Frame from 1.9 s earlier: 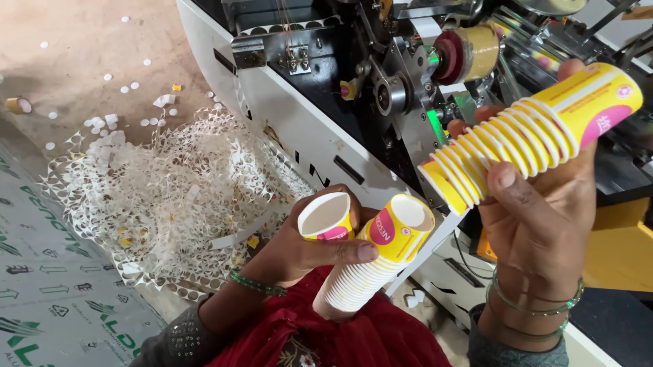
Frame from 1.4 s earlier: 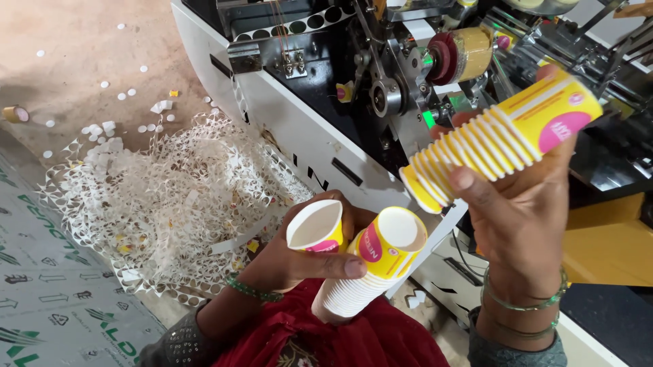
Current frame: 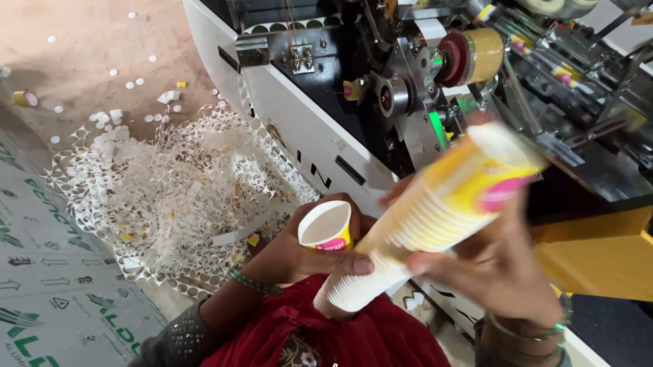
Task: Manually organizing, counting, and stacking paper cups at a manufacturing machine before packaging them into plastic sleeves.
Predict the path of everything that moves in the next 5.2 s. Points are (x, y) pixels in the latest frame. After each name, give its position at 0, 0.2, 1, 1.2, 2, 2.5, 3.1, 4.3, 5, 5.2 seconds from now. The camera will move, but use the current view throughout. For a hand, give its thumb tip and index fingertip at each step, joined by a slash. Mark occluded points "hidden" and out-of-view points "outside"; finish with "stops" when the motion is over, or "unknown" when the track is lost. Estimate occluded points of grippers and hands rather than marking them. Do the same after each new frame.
long stack of yellow paper cups: (357, 280) (373, 264) (380, 268) (374, 269) (369, 252) (359, 267) (371, 249) (389, 225) (365, 243) (354, 244)
squashed yellow paper cup: (326, 227) (325, 226) (336, 231) (335, 229) (332, 223) (337, 201) (329, 199) (350, 182) (325, 186) (317, 185)
short stack of yellow paper cups: (454, 194) (536, 156) (539, 165) (506, 176) (461, 169) (443, 164) (513, 127) (560, 103) (451, 126) (417, 126)
left hand: (367, 267)/(350, 242) (366, 269)/(347, 244) (373, 270)/(356, 247) (374, 265)/(357, 244) (377, 256)/(377, 209) (382, 233)/(374, 214) (372, 229)/(361, 211) (393, 217)/(372, 193) (361, 216)/(352, 199) (347, 202)/(359, 171)
right hand: (409, 259)/(460, 132) (481, 201)/(575, 108) (475, 218)/(543, 138) (445, 230)/(517, 125) (446, 217)/(451, 133) (421, 211)/(430, 120) (472, 166)/(493, 88) (513, 129)/(542, 59) (412, 186)/(416, 102) (383, 180)/(386, 103)

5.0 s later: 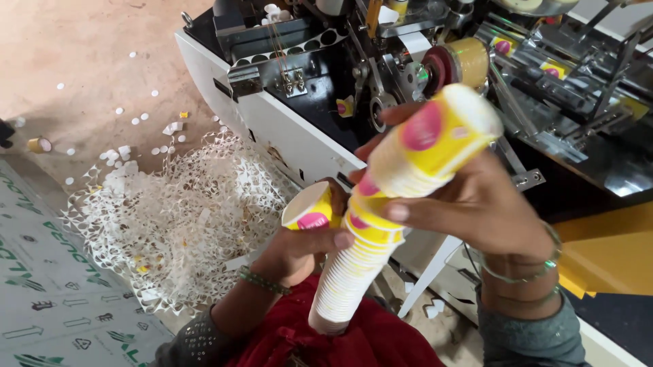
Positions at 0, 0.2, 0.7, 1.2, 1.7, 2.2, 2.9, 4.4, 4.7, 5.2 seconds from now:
long stack of yellow paper cups: (352, 267) (341, 268) (314, 263) (296, 275) (315, 265) (212, 255) (105, 291) (216, 211) (221, 188) (337, 133)
squashed yellow paper cup: (309, 208) (301, 207) (274, 216) (249, 234) (270, 237) (142, 251) (11, 304) (174, 185) (182, 162) (315, 100)
short stack of yellow paper cups: (426, 145) (390, 146) (409, 115) (338, 181) (357, 179) (330, 158) (255, 210) (294, 206) (311, 188) (392, 166)
left hand: (346, 239)/(339, 219) (329, 225)/(348, 189) (287, 224)/(321, 198) (272, 246)/(286, 226) (301, 240)/(316, 219) (163, 264)/(186, 242) (13, 303)/(59, 258) (183, 184)/(201, 173) (194, 162)/(230, 150) (326, 98)/(338, 104)
right hand: (387, 212)/(389, 120) (355, 207)/(357, 123) (374, 150)/(395, 88) (319, 229)/(313, 164) (344, 215)/(338, 174) (316, 176)/(316, 147) (240, 240)/(238, 207) (279, 220)/(289, 195) (296, 198)/(310, 176) (380, 166)/(392, 158)

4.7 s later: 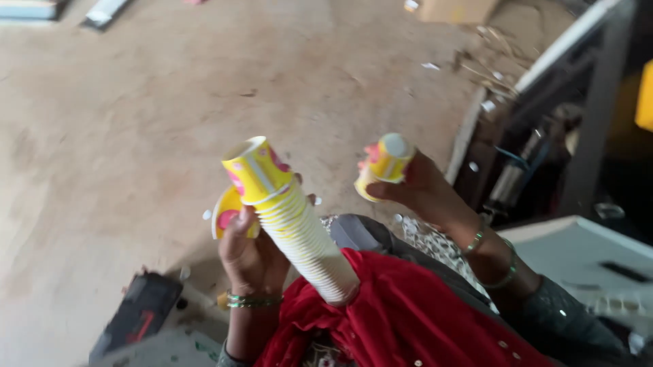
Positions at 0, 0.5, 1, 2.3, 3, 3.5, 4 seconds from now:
long stack of yellow paper cups: (291, 222) (390, 80) outside outside outside outside outside
squashed yellow paper cup: (231, 214) (343, 48) outside outside outside outside outside
short stack of yellow paper cups: (386, 165) (463, 87) outside outside outside outside outside
left hand: (247, 210)/(274, 168) (358, 38)/(369, 38) outside outside outside outside outside
right hand: (375, 187)/(375, 150) (450, 96)/(456, 76) outside outside outside outside outside

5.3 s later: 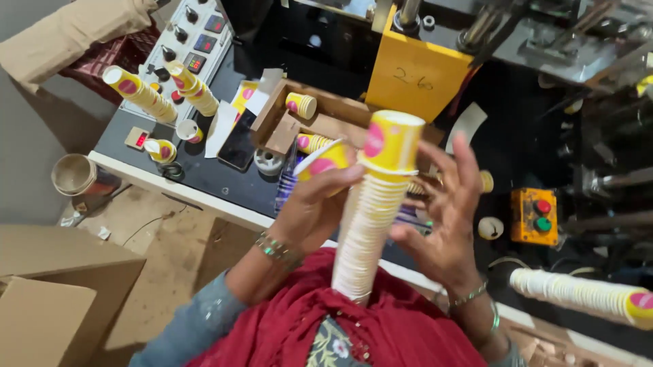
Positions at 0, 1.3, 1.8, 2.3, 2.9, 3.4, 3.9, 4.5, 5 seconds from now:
long stack of yellow paper cups: (373, 206) (163, 229) (177, 218) (202, 185) (356, 225) (428, 229) (420, 232) (438, 219) (432, 218)
squashed yellow paper cup: (323, 163) (107, 226) (127, 210) (168, 163) (326, 165) (392, 168) (397, 169) (397, 162) (394, 160)
short stack of yellow paper cups: hidden hidden hidden hidden (409, 168) outside (551, 174) (618, 133) (643, 129)
left hand: (349, 168)/(362, 164) (134, 221)/(137, 207) (151, 211)/(156, 198) (193, 174)/(201, 162) (349, 196)/(366, 175) (425, 206)/(428, 186) (428, 211)/(430, 190) (430, 197)/(431, 180) (422, 192)/(426, 174)
right hand: (401, 227)/(457, 141) (132, 117)/(117, 90) (139, 129)/(121, 106) (194, 148)/(213, 78) (385, 191)/(441, 104) outside (521, 196)/(619, 101) (559, 161)/outside (634, 133)/outside

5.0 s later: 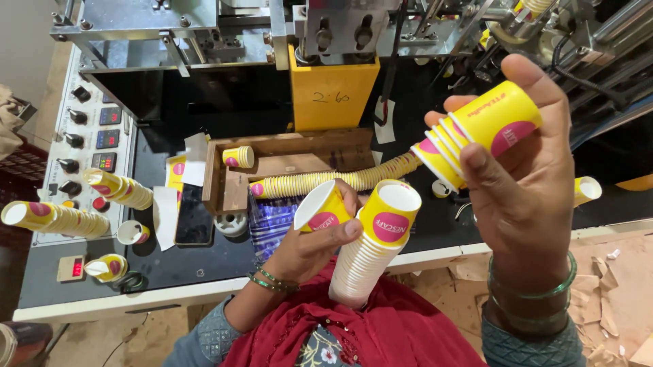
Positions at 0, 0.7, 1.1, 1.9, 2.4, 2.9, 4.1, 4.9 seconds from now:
long stack of yellow paper cups: (373, 245) (370, 247) (378, 245) (383, 248) (368, 255) (381, 249) (367, 217) (353, 224)
squashed yellow paper cup: (321, 208) (323, 209) (326, 212) (329, 216) (329, 215) (327, 217) (348, 227) hidden
short stack of yellow paper cups: (477, 135) (448, 157) (481, 137) (490, 158) (425, 189) (487, 161) (403, 167) (357, 182)
left hand: (355, 227)/(353, 208) (357, 221)/(354, 207) (360, 228)/(357, 213) (363, 236)/(359, 223) (364, 233)/(360, 222) (361, 234)/(359, 219) (381, 258)/(381, 212) (380, 245)/(379, 203)
right hand: (472, 144)/(510, 65) (408, 187)/(469, 89) (445, 164)/(542, 56) (449, 190)/(556, 80) (402, 224)/(496, 96) (456, 196)/(527, 136) (392, 223)/(412, 119) (381, 233)/(338, 203)

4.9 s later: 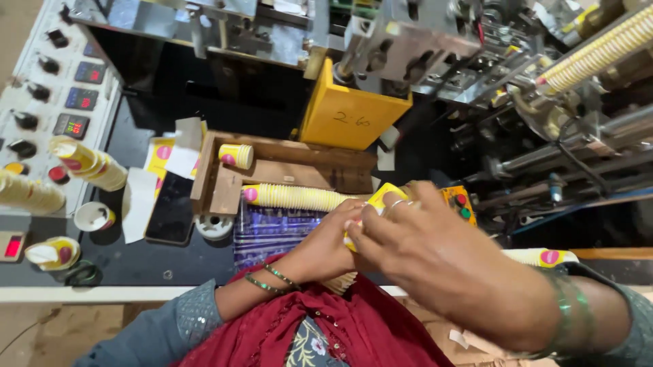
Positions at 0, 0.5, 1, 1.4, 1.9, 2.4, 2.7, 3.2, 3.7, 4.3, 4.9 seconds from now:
long stack of yellow paper cups: (362, 240) (345, 235) (354, 245) (356, 248) (354, 251) (390, 235) (415, 207) (390, 199) (441, 183) (396, 176) (420, 174)
short stack of yellow paper cups: (386, 202) (317, 180) (289, 158) stops
left hand: (382, 264)/(388, 221) (341, 224)/(343, 237) (341, 231)/(363, 213) (348, 239)/(371, 224) (341, 253)/(365, 242) (335, 275)/(358, 250) (337, 245)/(350, 212) (348, 238)/(353, 188) (329, 219)/(334, 188) (338, 205)/(345, 187) (326, 197)/(349, 201)
right hand: (395, 256)/(357, 218) (323, 197)/(316, 166) (377, 205)/(385, 156) (446, 189)/(469, 145) (373, 260)/(394, 190) (399, 233)/(483, 149) (434, 202)/(456, 164) (362, 225)/(396, 172) (401, 194)/(441, 155) (363, 191)/(388, 168) (390, 190)/(403, 164)

